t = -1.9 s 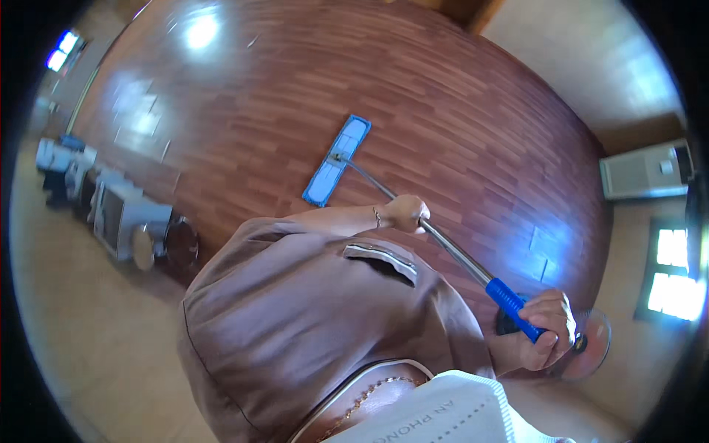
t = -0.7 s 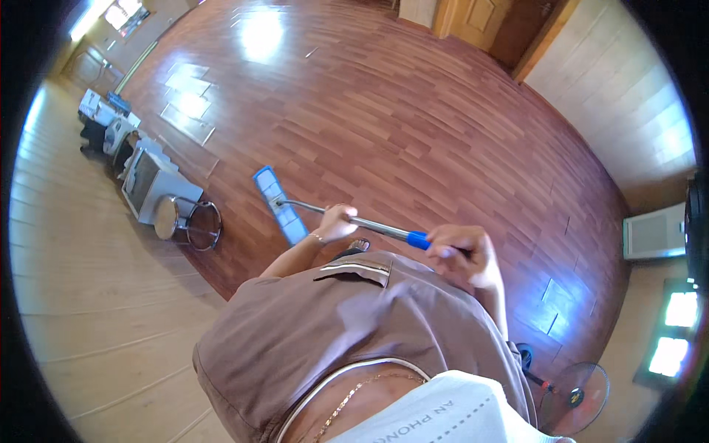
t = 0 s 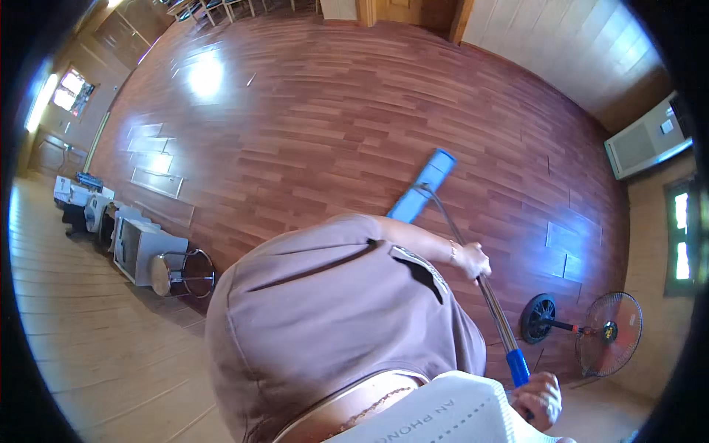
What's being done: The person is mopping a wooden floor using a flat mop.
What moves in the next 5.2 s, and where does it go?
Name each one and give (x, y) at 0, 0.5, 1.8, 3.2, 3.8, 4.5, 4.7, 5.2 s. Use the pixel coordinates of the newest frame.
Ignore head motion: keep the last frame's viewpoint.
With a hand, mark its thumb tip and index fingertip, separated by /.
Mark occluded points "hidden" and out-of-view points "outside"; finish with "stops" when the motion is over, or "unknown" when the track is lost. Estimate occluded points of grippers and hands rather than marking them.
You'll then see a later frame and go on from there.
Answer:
blue flat mop with metal handle: (484, 285) (472, 252) (274, 218) (321, 139) (316, 179) (426, 237) (437, 259) (439, 253)
left hand: (471, 284)/(474, 278) (464, 251)/(467, 248) (285, 221)/(276, 228) (305, 162)/(313, 163) (211, 256)/(201, 208) (378, 199)/(378, 185) (407, 222)/(410, 208) (384, 208)/(400, 197)
right hand: (508, 409)/(519, 399) (508, 363)/(516, 355) (311, 213)/(324, 222) (321, 163)/(309, 154) (325, 198)/(332, 193) (424, 257)/(432, 262) (433, 277)/(439, 283) (425, 264)/(435, 271)

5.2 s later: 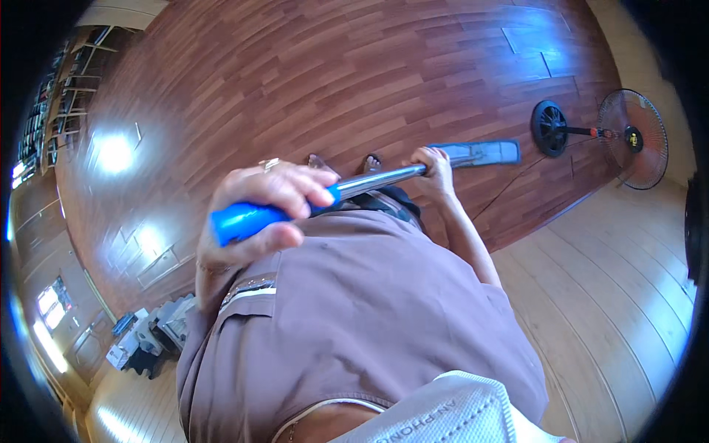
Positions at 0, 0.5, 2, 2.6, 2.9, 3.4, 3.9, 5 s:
blue flat mop with metal handle: (404, 173) (358, 116) (457, 54) (381, 32) (307, 66) (257, 170) (287, 123) (422, 101)
left hand: (300, 244)/(306, 216) (280, 277)/(258, 230) (429, 55)/(432, 30) (392, 78)/(377, 50) (326, 100)/(314, 99) (297, 227)/(271, 231) (266, 320)/(225, 284) (382, 158)/(382, 145)
right hand: (403, 167)/(417, 167) (356, 111)/(372, 109) (445, 67)/(454, 68) (379, 38)/(372, 34) (309, 73)/(301, 74) (266, 167)/(263, 170) (301, 135)/(294, 132) (422, 99)/(422, 98)

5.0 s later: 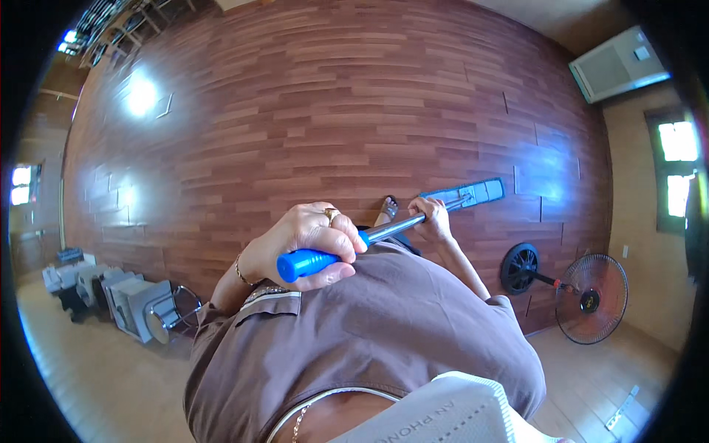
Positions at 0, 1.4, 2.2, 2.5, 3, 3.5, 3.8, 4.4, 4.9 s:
blue flat mop with metal handle: (408, 223) (267, 262) (393, 188) (384, 161) (317, 128) (249, 208) (272, 297) (269, 304) (243, 190)
left hand: (347, 270)/(351, 262) (292, 372)/(266, 361) (337, 227)/(339, 215) (327, 187)/(330, 175) (302, 179)/(291, 169) (276, 256)/(254, 262) (349, 348)/(326, 325) (330, 348)/(308, 340) (272, 246)/(259, 242)
right hand: (413, 213)/(413, 212) (280, 238)/(275, 237) (407, 177)/(409, 175) (400, 157)/(401, 156) (329, 126)/(324, 121) (267, 213)/(262, 216) (293, 284)/(293, 289) (281, 288)/(282, 294) (253, 196)/(250, 182)

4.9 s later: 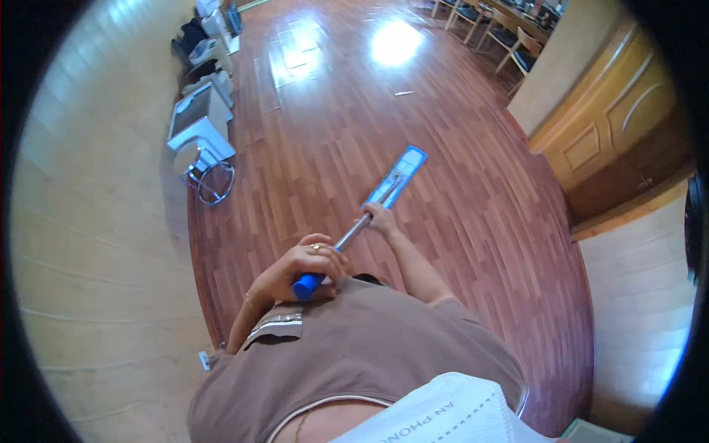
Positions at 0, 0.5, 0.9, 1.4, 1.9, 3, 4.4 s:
blue flat mop with metal handle: (360, 225) (450, 248) (461, 251) (449, 203) (456, 248) (356, 160) (441, 244)
left hand: (333, 299)/(331, 286) (416, 287)/(422, 276) (442, 292)/(442, 280) (472, 270)/(475, 256) (453, 266)/(454, 259) (364, 166)/(357, 167) (436, 246)/(437, 243)
right hand: (351, 223)/(363, 214) (434, 250)/(454, 238) (451, 248)/(461, 241) (512, 288)/(526, 267) (485, 317)/(480, 324) (375, 185)/(378, 182) (458, 316)/(462, 319)

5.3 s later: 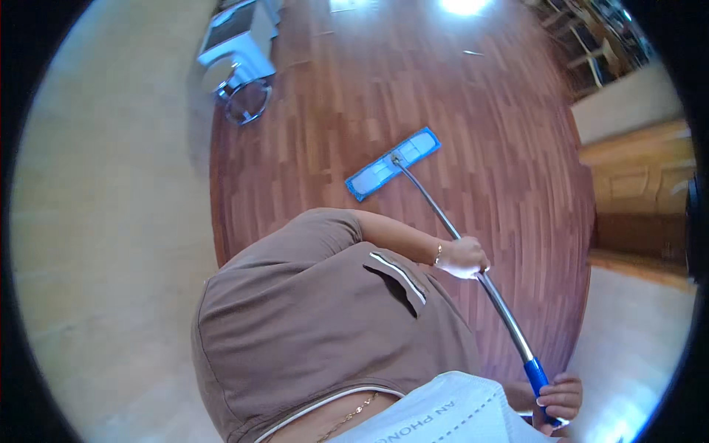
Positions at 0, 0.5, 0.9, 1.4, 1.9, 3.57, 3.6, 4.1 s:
blue flat mop with metal handle: (486, 284) (353, 213) (306, 208) (345, 204) (426, 247) (464, 302) (466, 308) (440, 363)
left hand: (473, 277)/(473, 270) (362, 200)/(351, 201) (312, 191)/(304, 193) (352, 189)/(344, 189) (435, 226)/(430, 220) (425, 335)/(433, 333) (427, 340)/(434, 338) (435, 369)/(434, 365)
right hand: (539, 426)/(547, 408) (434, 312)/(426, 297) (346, 274)/(349, 269) (377, 287)/(386, 286) (387, 365)/(402, 350) (463, 277)/(463, 289) (465, 285)/(463, 296) (436, 343)/(432, 352)

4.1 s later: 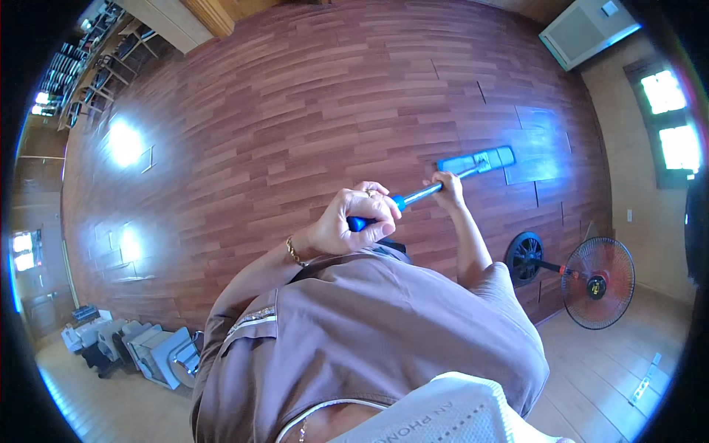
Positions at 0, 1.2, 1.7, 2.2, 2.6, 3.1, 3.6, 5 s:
blue flat mop with metal handle: (428, 192) (284, 287) (265, 346) (262, 370) (328, 342) (419, 318) (409, 301) (411, 269)
left hand: (392, 231)/(386, 234) (286, 409)/(275, 399) (328, 428)/(301, 428) outside outside (375, 412)/(376, 399) (382, 403)/(371, 401) (396, 229)/(393, 230)
right hand: (424, 182)/(436, 186) (295, 260)/(302, 249) (279, 318)/(275, 319) (284, 340)/(278, 339) (338, 313)/(343, 306) (424, 291)/(430, 287) (410, 266)/(417, 262) (539, 372)/(544, 351)

